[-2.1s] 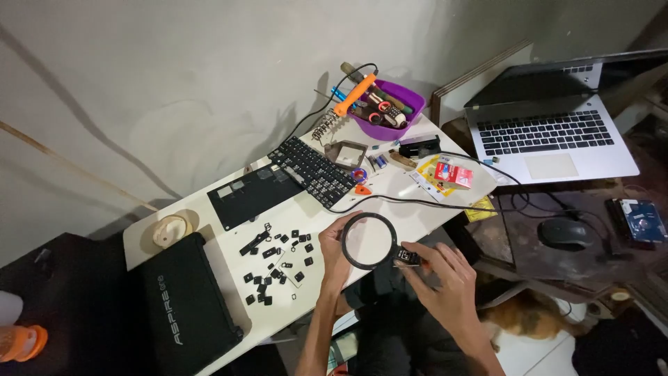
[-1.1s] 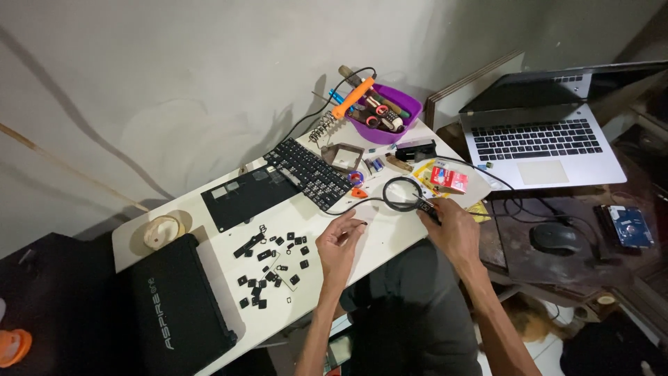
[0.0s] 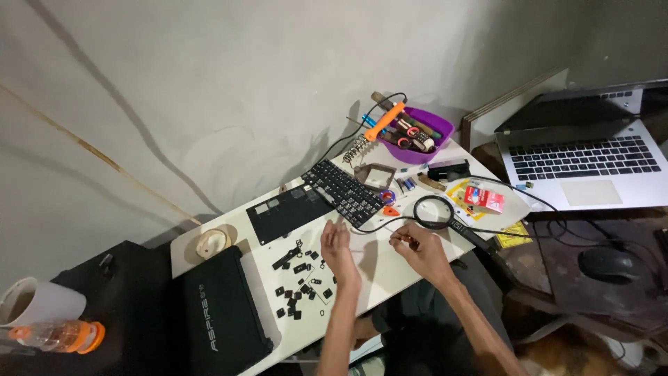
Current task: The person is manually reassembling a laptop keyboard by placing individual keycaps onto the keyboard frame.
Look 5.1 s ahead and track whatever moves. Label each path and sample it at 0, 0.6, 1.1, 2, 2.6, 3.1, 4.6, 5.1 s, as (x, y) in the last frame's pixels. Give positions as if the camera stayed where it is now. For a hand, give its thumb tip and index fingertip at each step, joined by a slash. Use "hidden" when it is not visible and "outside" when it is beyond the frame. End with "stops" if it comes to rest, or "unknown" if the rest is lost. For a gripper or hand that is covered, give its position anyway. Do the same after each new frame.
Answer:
black laptop keyboard: (342, 193) (345, 192) (342, 189) (351, 223) (338, 230) (333, 234) (342, 230) (339, 231)
small black keycap: (407, 241) (406, 235) (403, 242) hidden hidden hidden (377, 233) (379, 235)
left hand: (348, 227)/(331, 221) (343, 210)/(330, 209) (344, 214)/(332, 207) (345, 256)/(332, 240) (341, 267)/(323, 245) (334, 268)/(318, 252) (341, 266)/(323, 247) (340, 268)/(322, 250)
right hand: (392, 243)/(394, 238) (395, 234)/(394, 227) (391, 240)/(395, 230) (393, 221)/(387, 212) (400, 217)/(392, 209) (394, 242)/(391, 236) (379, 237)/(381, 229) (384, 237)/(381, 227)

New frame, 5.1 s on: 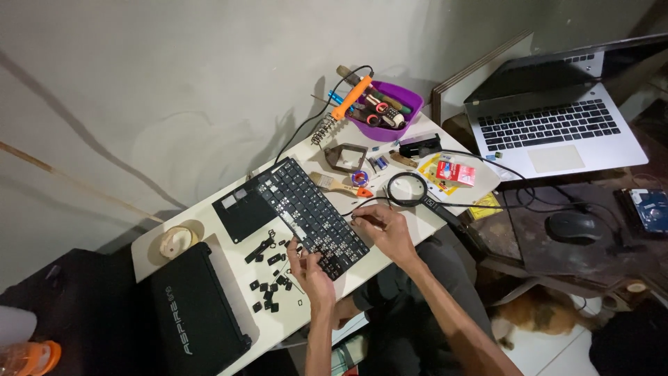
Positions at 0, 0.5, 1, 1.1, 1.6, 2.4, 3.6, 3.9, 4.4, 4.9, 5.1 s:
left hand: (315, 255)/(296, 238) (316, 254)/(296, 236) (320, 253)/(297, 235) (319, 251)/(296, 235) (324, 251)/(300, 234) (326, 247)/(303, 228) (322, 254)/(305, 236) (322, 252)/(305, 233) stops

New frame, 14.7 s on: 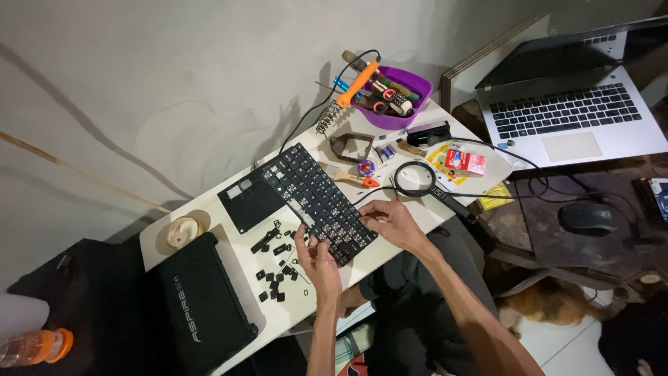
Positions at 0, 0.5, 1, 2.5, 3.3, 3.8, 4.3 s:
black laptop keyboard: (319, 205) (318, 204) (318, 204) (319, 204) (309, 207) (305, 212) (306, 220)
left hand: (329, 241)/(304, 224) (327, 242)/(302, 223) (326, 244)/(303, 228) (327, 244)/(304, 226) (328, 241)/(302, 230) (332, 240)/(296, 236) (308, 245)/(303, 235)
right hand: (364, 220)/(357, 213) (365, 217)/(356, 212) (367, 223)/(358, 215) (368, 220)/(361, 218) (349, 246)/(353, 196) (346, 261)/(352, 198) (354, 260)/(349, 200)

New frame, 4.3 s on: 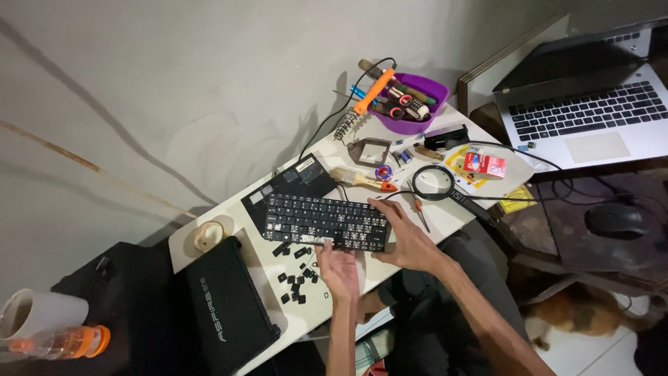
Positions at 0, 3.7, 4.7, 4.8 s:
black laptop keyboard: (326, 222) (315, 231) stops
left hand: (328, 247)/(322, 238) (305, 235)/(336, 246) (318, 243)/(316, 256) (314, 234)/(311, 256)
right hand: (374, 261)/(368, 202) (380, 255)/(382, 193) stops

